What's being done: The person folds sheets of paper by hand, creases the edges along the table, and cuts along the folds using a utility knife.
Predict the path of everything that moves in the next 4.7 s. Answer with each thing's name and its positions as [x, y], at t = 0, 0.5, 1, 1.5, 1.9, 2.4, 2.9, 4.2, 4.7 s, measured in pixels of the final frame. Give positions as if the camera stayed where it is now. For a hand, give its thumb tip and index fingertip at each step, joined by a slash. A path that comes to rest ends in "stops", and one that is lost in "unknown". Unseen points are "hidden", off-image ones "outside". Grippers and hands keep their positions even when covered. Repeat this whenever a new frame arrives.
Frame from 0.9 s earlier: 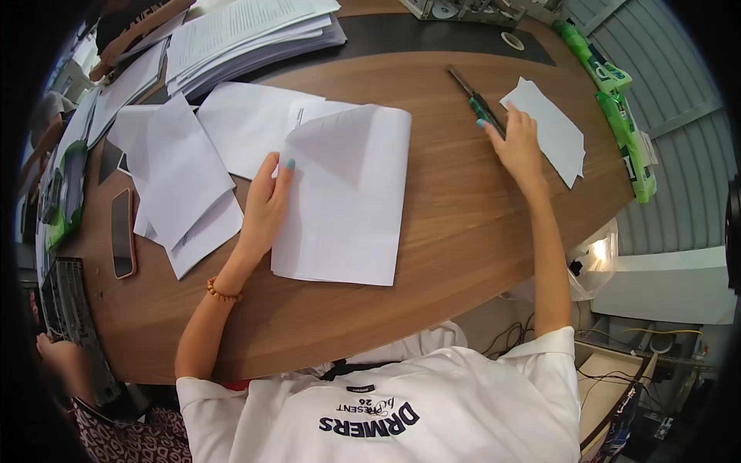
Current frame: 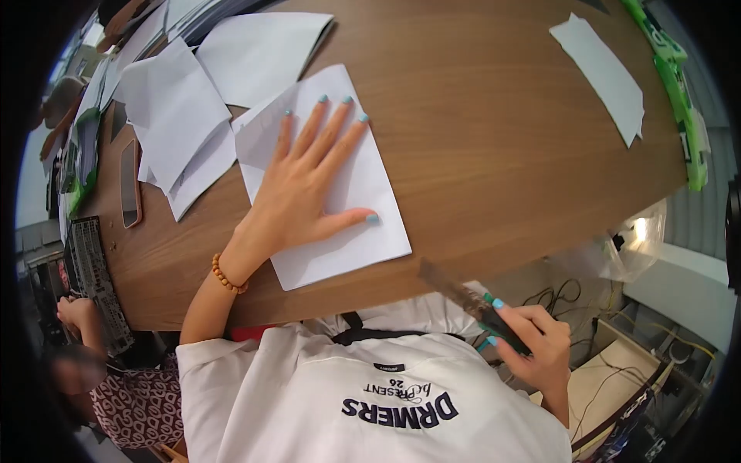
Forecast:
folded white paper sheet: [324, 179] [326, 188] [326, 192] [330, 193] [338, 196] [345, 203] [346, 208] [350, 215] [351, 223]
green utility knife: [480, 310] [465, 310] [465, 310] [466, 303] [471, 301] [470, 290] [465, 333] [464, 305] [455, 320]
left hand: [365, 215]/[362, 124] [378, 220]/[356, 119] [378, 233]/[352, 125] [377, 248]/[357, 141] [388, 255]/[363, 147] [392, 276]/[376, 166] [390, 274]/[380, 173] [393, 290]/[384, 184] [395, 288]/[374, 189]
right hand: [499, 334]/[503, 303] [484, 333]/[484, 304] [491, 333]/[491, 301] [478, 326]/[495, 301] [477, 325]/[499, 306] [493, 315]/[516, 296] [486, 350]/[505, 332] [467, 332]/[486, 309] [462, 347]/[481, 327]

